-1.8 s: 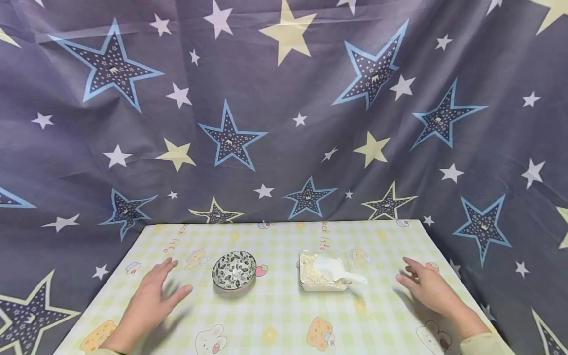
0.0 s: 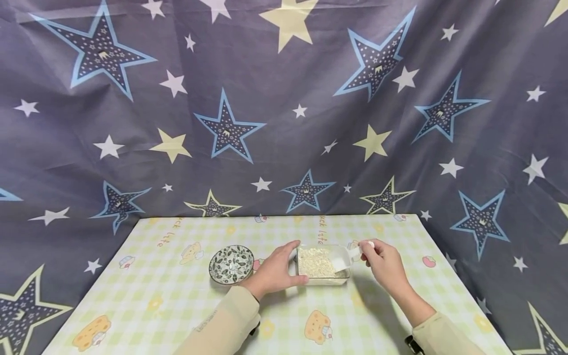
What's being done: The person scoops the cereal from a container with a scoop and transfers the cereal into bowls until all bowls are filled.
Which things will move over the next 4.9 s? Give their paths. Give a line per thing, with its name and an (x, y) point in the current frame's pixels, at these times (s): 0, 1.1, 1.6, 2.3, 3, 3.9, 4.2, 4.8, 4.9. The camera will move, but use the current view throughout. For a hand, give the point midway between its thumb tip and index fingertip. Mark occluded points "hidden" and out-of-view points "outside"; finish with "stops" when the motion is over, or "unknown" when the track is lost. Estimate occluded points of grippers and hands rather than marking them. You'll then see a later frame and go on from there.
white plastic scoop: (346, 256) (339, 261) (341, 257) (341, 252) (306, 246) (256, 251) (254, 250) stops
left hand: (296, 258) (296, 259) (296, 259) (285, 256) (212, 263) (218, 264) (219, 264) unknown
right hand: (351, 244) (352, 257) (357, 255) (356, 252) (321, 244) (268, 243) (265, 240) (258, 236) (257, 237)

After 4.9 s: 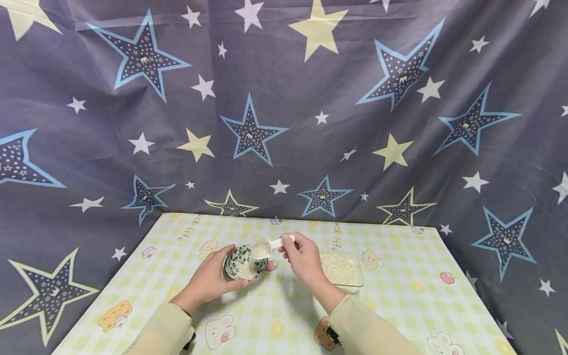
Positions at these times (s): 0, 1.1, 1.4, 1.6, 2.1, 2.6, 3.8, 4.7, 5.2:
white plastic scoop: (267, 247) (272, 249) (305, 240) (342, 242) (358, 261) (355, 259) (350, 261) (345, 266) (352, 263)
left hand: (234, 261) (235, 261) (235, 262) (235, 261) (272, 258) (307, 261) stops
right hand: (273, 237) (274, 244) (317, 232) (353, 236) (368, 251) (362, 246) (357, 250) (354, 258) (362, 259)

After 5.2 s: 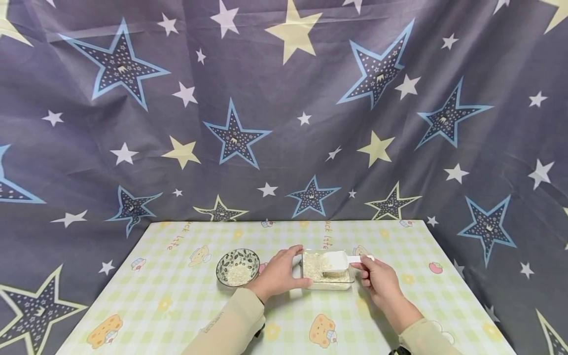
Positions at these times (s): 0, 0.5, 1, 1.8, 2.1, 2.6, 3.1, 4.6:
white plastic scoop: (342, 260) (346, 252) (346, 250) (332, 242) (300, 240) (263, 255) (261, 254) (247, 259)
right hand: (352, 255) (358, 252) (357, 251) (345, 240) (313, 235) (274, 244) (269, 241) (242, 264)

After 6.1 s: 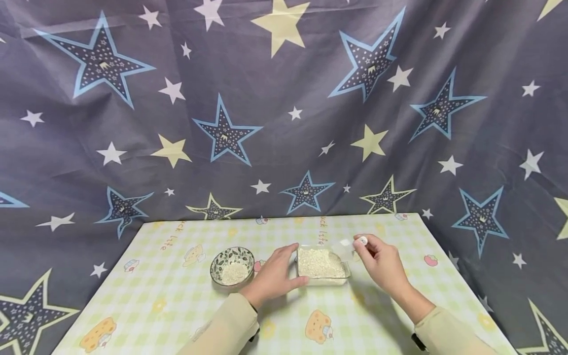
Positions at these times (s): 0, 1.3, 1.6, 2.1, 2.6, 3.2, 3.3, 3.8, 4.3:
white plastic scoop: (346, 248) (337, 256) (339, 256) (340, 255) (341, 245) (339, 246) (339, 246) (336, 242) (319, 237)
right hand: (346, 240) (343, 245) (346, 247) (349, 248) (353, 244) (351, 243) (351, 243) (349, 238) (331, 232)

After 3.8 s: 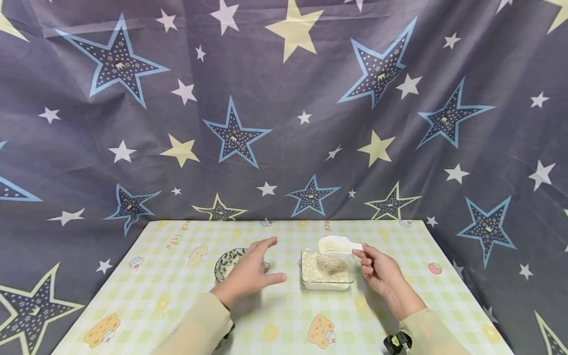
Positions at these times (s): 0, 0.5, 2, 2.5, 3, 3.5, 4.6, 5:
white plastic scoop: (341, 246) (324, 241) (259, 251) (255, 252) (256, 250) (258, 245) (263, 241) (303, 232)
left hand: (274, 254) (225, 260) stops
right hand: (354, 242) (336, 236) (270, 241) (264, 240) (262, 237) (263, 233) (270, 230) (314, 226)

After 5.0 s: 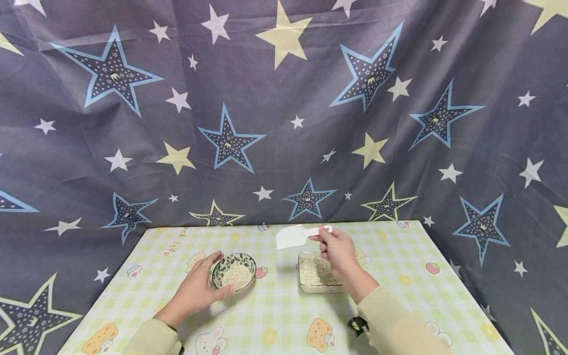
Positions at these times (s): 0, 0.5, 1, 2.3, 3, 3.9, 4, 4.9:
white plastic scoop: (299, 235) (350, 254) (347, 260) (338, 268) (334, 266) (342, 254) (343, 250) (333, 245)
left hand: (223, 267) (260, 266) (297, 264) (296, 263) (297, 263) (297, 263) (297, 263) (261, 252)
right hand: (310, 228) (357, 243) (349, 245) (347, 259) (341, 261) (355, 254) (356, 252) (347, 244)

